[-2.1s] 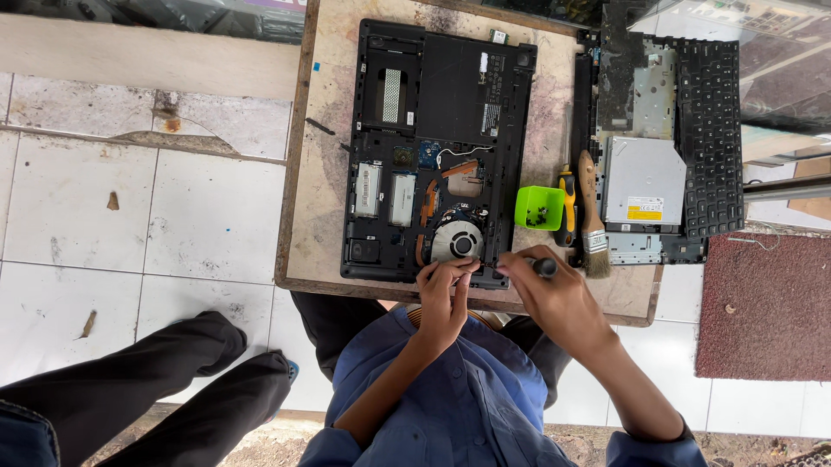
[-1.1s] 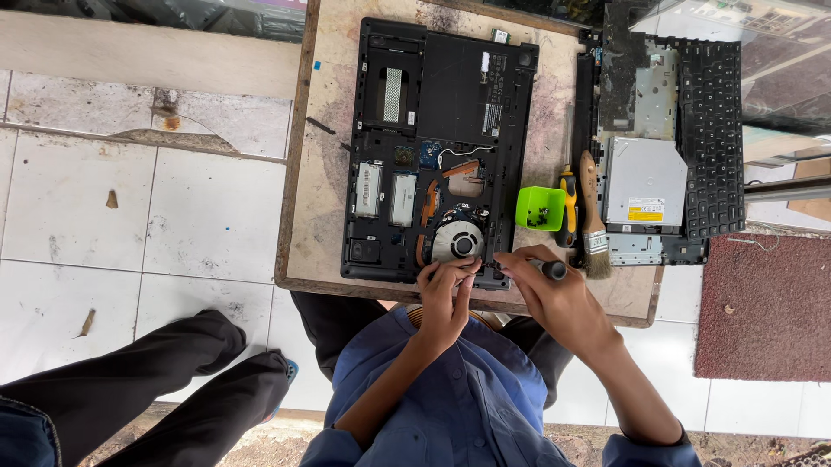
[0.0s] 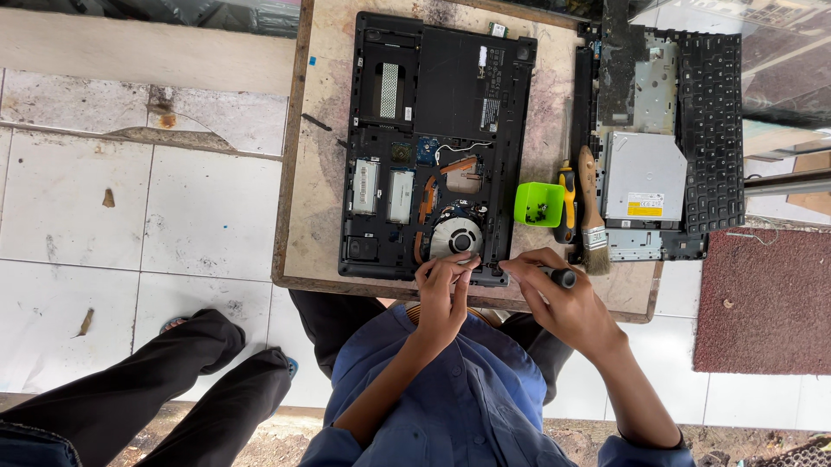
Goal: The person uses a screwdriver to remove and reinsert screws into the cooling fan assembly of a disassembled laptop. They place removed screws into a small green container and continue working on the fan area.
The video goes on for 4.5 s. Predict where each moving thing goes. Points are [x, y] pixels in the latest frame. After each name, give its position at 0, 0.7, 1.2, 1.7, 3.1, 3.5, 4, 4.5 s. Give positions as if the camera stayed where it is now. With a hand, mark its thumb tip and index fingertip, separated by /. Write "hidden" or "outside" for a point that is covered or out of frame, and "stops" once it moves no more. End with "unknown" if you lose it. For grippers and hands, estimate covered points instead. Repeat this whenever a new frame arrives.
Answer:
black and grey precision screwdriver: [544, 272] [542, 270] [521, 270] [509, 269] [630, 241] [640, 232] [666, 236] [644, 319]
left hand: [463, 270]/[471, 278] [463, 271]/[471, 277] [462, 269]/[470, 277] [462, 271]/[471, 279] [520, 234]/[524, 240] [550, 220]/[544, 225] [545, 212]/[544, 215] [528, 267]/[537, 262]
right hand: [520, 277]/[503, 275] [517, 274]/[509, 267] [496, 273]/[483, 274] [510, 279]/[479, 280] [572, 228]/[566, 222] [595, 217]/[591, 214] [624, 220]/[622, 213] [620, 310]/[628, 309]

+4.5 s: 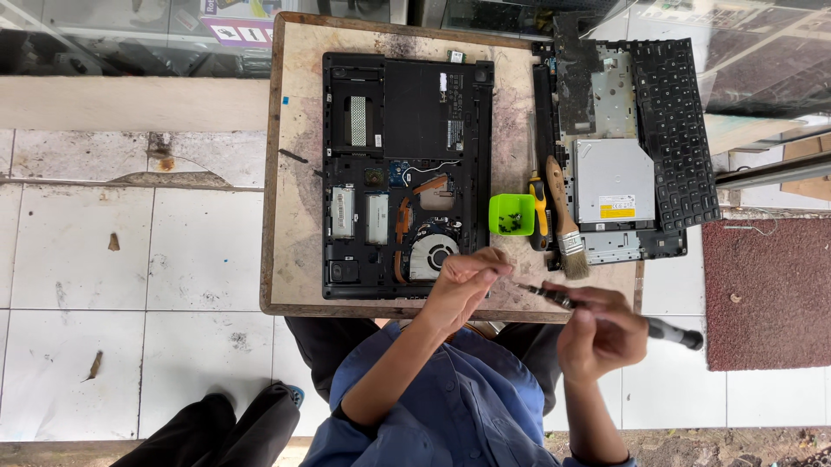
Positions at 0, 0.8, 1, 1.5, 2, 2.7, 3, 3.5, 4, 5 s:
black and grey precision screwdriver: [610, 315] [595, 333] [592, 331] [580, 326] [554, 336] [544, 313] [544, 312] [544, 314] [545, 314] [529, 272]
left hand: [499, 274]/[506, 268] [492, 281]/[504, 278] [493, 282]/[501, 279] [495, 287]/[504, 278] [484, 294]/[496, 289] [491, 292]/[501, 278] [491, 292]/[503, 278] [489, 290]/[491, 284] [488, 295]/[492, 279] [478, 284]/[439, 235]
right hand: [587, 308]/[594, 307] [562, 319]/[572, 322] [562, 319]/[572, 322] [565, 318]/[576, 318] [540, 328]/[554, 331] [538, 316]/[548, 310] [539, 313]/[548, 307] [537, 314]/[547, 310] [537, 315]/[549, 311] [494, 269]/[503, 259]

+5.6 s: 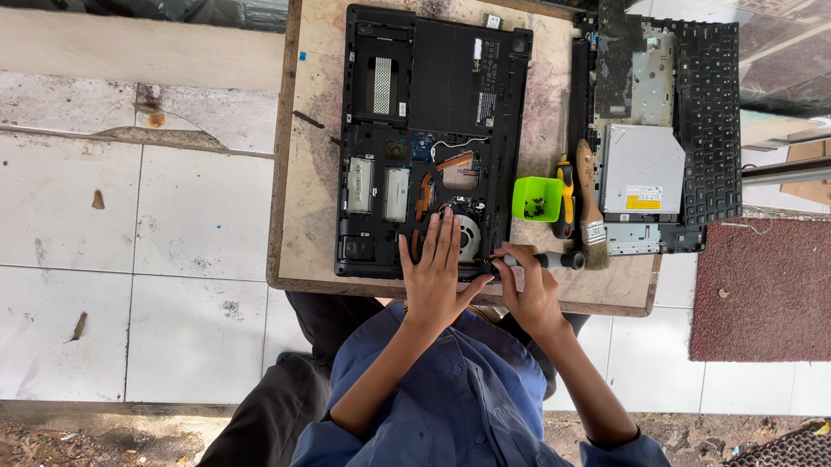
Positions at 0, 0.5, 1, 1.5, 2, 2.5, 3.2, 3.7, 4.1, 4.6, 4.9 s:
black and grey precision screwdriver: [535, 259] [549, 263] [556, 271] [563, 280] [560, 328] [539, 336] [561, 295] [540, 273] [534, 270] [541, 268] [562, 268]
left hand: [496, 274]/[460, 219] [495, 275]/[463, 222] [467, 271]/[486, 262] [482, 280]/[488, 280] [481, 275]/[490, 274] [484, 270]/[492, 267] [483, 262]/[450, 215] [493, 271]/[445, 211] [491, 271]/[445, 210] [490, 271]/[445, 211] [469, 266]/[462, 237]
right hand: [496, 258]/[504, 242] [508, 257]/[518, 246] [543, 272]/[566, 256] [547, 277]/[574, 267] [522, 313]/[541, 319] [506, 309]/[508, 322] [522, 272]/[535, 272] [495, 268]/[494, 260] [492, 264]/[491, 257] [495, 261]/[495, 257] [528, 261]/[536, 258]

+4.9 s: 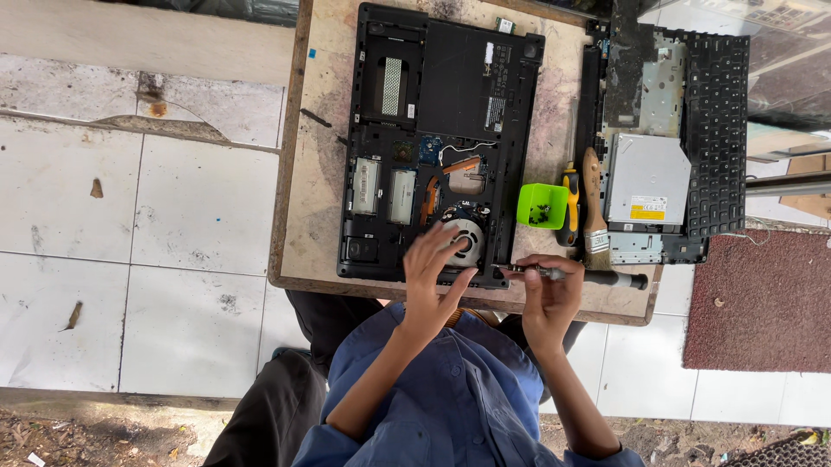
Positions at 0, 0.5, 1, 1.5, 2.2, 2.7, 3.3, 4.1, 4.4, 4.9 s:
black and grey precision screwdriver: [569, 275] [572, 287] [571, 324] [552, 281] [544, 277] [535, 273] [534, 271] [527, 275] [535, 264] [526, 269]
left hand: [475, 270]/[469, 241] [484, 278]/[495, 272] [484, 280]/[496, 274] [488, 279]/[451, 219] [488, 283]/[448, 218] [490, 283]/[448, 219] [487, 281]/[448, 219] [487, 282]/[450, 220] [477, 271]/[459, 229] [508, 266]/[498, 273]
right hand: [534, 267]/[542, 264] [534, 281]/[543, 279] [521, 299]/[528, 305] [503, 269]/[507, 268] [498, 267]/[500, 266] [494, 267]/[496, 265] [493, 268]/[495, 267] [486, 266]/[484, 274] [484, 266]/[484, 266] [484, 267]/[487, 264]

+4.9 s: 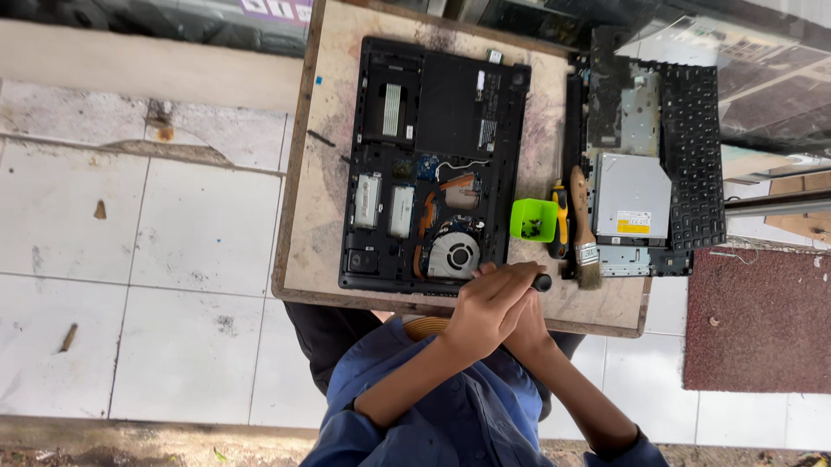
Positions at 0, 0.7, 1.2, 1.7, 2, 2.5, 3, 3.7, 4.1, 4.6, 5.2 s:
black and grey precision screwdriver: [525, 279] [534, 294] [534, 296] [529, 295] [539, 283] [545, 284] [539, 292] [521, 281] [505, 282] hidden hidden
left hand: [507, 276]/[499, 282] [548, 303]/[569, 291] [486, 292]/[497, 276] [485, 280]/[493, 273] [484, 277]/[485, 273] [478, 277]/[486, 272] [486, 276]/[483, 274] [479, 280]/[476, 268] [430, 262]/[431, 249] stops
right hand: [485, 277]/[488, 274] [518, 303]/[530, 311] [505, 272]/[525, 296] [519, 301]/[512, 284] [510, 282]/[530, 275] [526, 264]/[541, 278] [505, 271]/[537, 294] [577, 282]/[543, 268] [525, 298]/[519, 298] [521, 283]/[506, 279] [527, 280]/[516, 277]

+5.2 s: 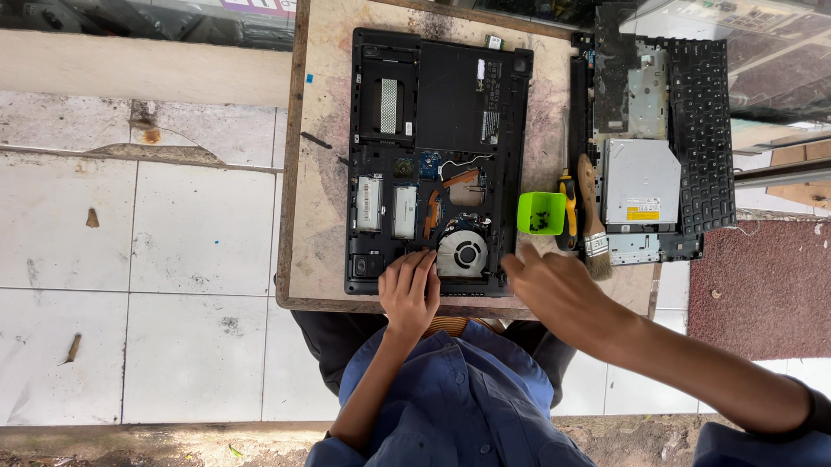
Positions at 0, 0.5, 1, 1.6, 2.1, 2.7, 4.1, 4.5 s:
left hand: [431, 265]/[435, 253] [431, 265]/[436, 253] [431, 264]/[436, 252] [432, 265]/[437, 253] [431, 265]/[436, 253] [426, 273]/[433, 261] [431, 272]/[435, 262] [406, 285]/[409, 271]
right hand: [535, 279]/[523, 276] [532, 294]/[512, 278] [544, 288]/[544, 298] [547, 287]/[536, 293] [541, 293]/[511, 285] [528, 292]/[526, 295] [522, 291]/[527, 297] [527, 291]/[538, 305]

